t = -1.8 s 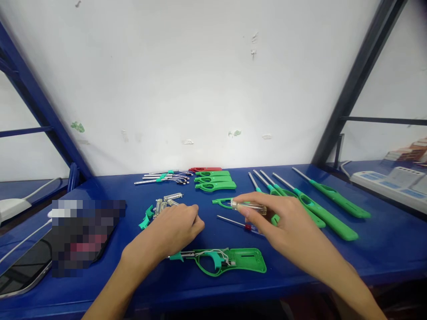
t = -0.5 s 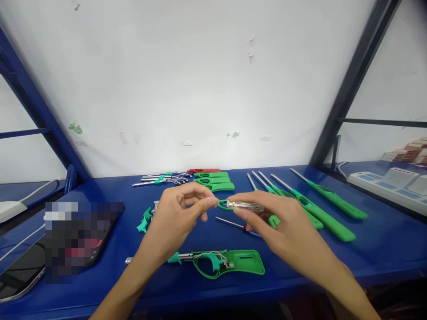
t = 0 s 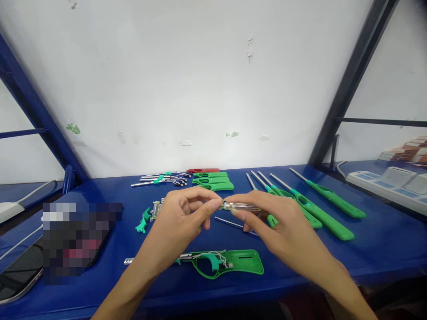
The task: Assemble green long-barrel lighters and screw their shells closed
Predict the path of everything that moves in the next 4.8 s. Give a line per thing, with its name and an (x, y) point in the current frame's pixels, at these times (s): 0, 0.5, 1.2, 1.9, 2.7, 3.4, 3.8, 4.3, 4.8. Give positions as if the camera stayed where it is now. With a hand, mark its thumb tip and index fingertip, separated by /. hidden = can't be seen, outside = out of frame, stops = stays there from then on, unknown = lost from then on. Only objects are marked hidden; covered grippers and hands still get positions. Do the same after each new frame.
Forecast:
clear fuel tank: (242, 207) (228, 209) (226, 212) (245, 216) (245, 223) (254, 238) (250, 256) (247, 252) (245, 250)
left hand: (225, 204)/(222, 207) (223, 198)/(200, 206) (215, 190)/(208, 197) (242, 229)/(245, 186) (231, 228)/(242, 196) (224, 247)/(223, 251) (218, 252)/(224, 260) (216, 247)/(225, 253) (217, 248)/(228, 252)
right hand: (234, 211)/(220, 201) (244, 209)/(221, 198) (224, 219)/(216, 215) (236, 208)/(233, 214) (235, 211)/(231, 222) (246, 243)/(247, 245) (239, 260)/(244, 268) (236, 253)/(234, 261) (235, 253)/(228, 254)

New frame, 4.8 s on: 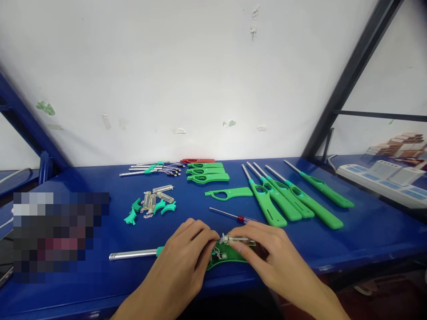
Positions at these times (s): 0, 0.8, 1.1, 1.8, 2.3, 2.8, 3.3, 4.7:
left hand: (211, 239)/(223, 243) (213, 238)/(222, 245) (213, 239)/(222, 245) (212, 238)/(218, 244) (212, 240)/(219, 247) (206, 238)/(222, 237) (216, 258)/(221, 244) (219, 261)/(220, 245)

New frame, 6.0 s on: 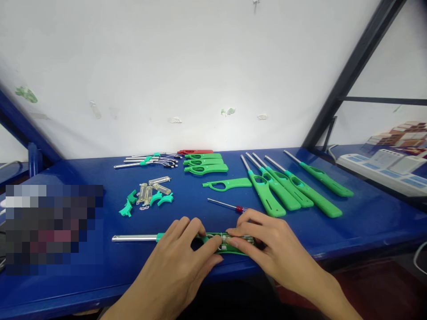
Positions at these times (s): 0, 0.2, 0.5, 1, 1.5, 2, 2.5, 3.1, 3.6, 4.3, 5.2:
left hand: (214, 249)/(221, 245) (214, 249)/(221, 245) (214, 250)/(219, 247) (213, 249)/(218, 249) (213, 248)/(217, 250) (216, 247)/(218, 232) (205, 243)/(215, 229) (191, 242)/(204, 242) (206, 251)/(207, 238) (208, 256)/(208, 233) (176, 235)/(180, 245)
right hand: (230, 238)/(225, 239) (232, 232)/(226, 233) (234, 227)/(227, 222) (234, 227)/(227, 231) stops

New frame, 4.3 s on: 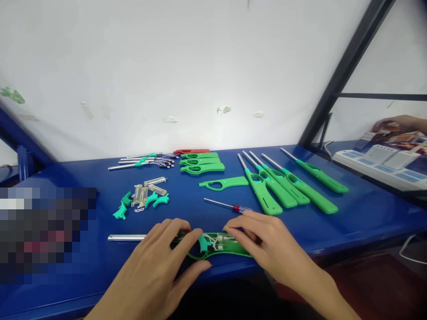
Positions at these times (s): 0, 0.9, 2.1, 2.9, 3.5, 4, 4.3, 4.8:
left hand: (204, 257)/(204, 233) (172, 237)/(177, 247) (179, 232)/(175, 248) (176, 234)/(179, 242) (182, 232)/(186, 240) (181, 238)/(196, 234) (179, 237)/(197, 233) (183, 237)/(198, 236)
right hand: (231, 228)/(223, 233) (231, 229)/(225, 233) (231, 229)/(225, 235) (232, 228)/(225, 235) (231, 230)/(225, 235) (231, 230)/(225, 235) (232, 229)/(225, 235) (240, 234)/(211, 235)

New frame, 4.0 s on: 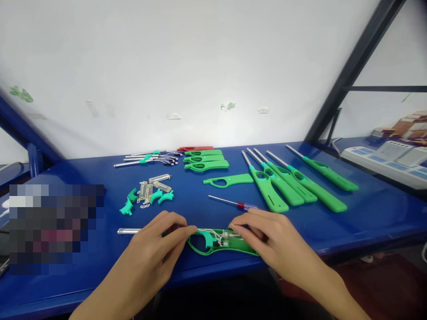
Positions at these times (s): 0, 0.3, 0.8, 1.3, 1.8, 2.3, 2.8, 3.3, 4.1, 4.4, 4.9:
clear fuel tank: (236, 236) (235, 236) hidden hidden hidden hidden hidden hidden hidden (233, 236) (235, 227)
left hand: (186, 234)/(201, 231) (184, 233)/(202, 230) (188, 233)/(203, 232) (187, 232)/(203, 232) (187, 232)/(202, 229) (188, 231)/(199, 233) (185, 240)/(198, 244) (186, 249)/(199, 235) (187, 251)/(201, 237) (193, 255)/(200, 239) (193, 243)/(200, 235)
right hand: (236, 227)/(230, 232) (237, 226)/(230, 232) (245, 231)/(216, 231) (254, 235)/(212, 237) (255, 236)/(213, 237) (253, 235)/(213, 237) (251, 234)/(213, 238) (246, 234)/(213, 239) (245, 233)/(213, 238) (246, 230)/(213, 232) (244, 186)/(237, 170)

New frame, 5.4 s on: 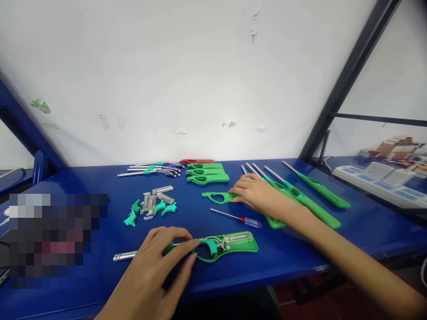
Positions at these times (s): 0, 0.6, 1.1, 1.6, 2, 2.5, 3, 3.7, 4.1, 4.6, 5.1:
green lighter body with metal barrel: (210, 247) (208, 248) (208, 248) (209, 250) (209, 249) (208, 250) (209, 250) (211, 251) (211, 251) (217, 255) (222, 256)
green shell cover half: (228, 197) (227, 195) (219, 240) (219, 245) (219, 244) (218, 244) (219, 245) (222, 246) (223, 247) (231, 253) (236, 254)
left hand: (187, 251)/(201, 241) (176, 243)/(187, 235) (174, 242)/(184, 217) (187, 249)/(202, 238) (181, 243)/(199, 237) (183, 244)/(199, 238) (185, 246)/(202, 240) (182, 244)/(201, 241) (169, 247)/(177, 241) (179, 257)/(198, 239) (178, 256)/(203, 237)
right hand: (231, 199)/(231, 196) (233, 198)/(232, 196) (234, 250)/(230, 242) (229, 252)/(227, 246) (230, 252)/(224, 243) (229, 251)/(221, 242) (230, 249)/(221, 241) (237, 256)/(218, 235) (241, 255)/(224, 237) (244, 264)/(226, 238) (248, 262)/(229, 238)

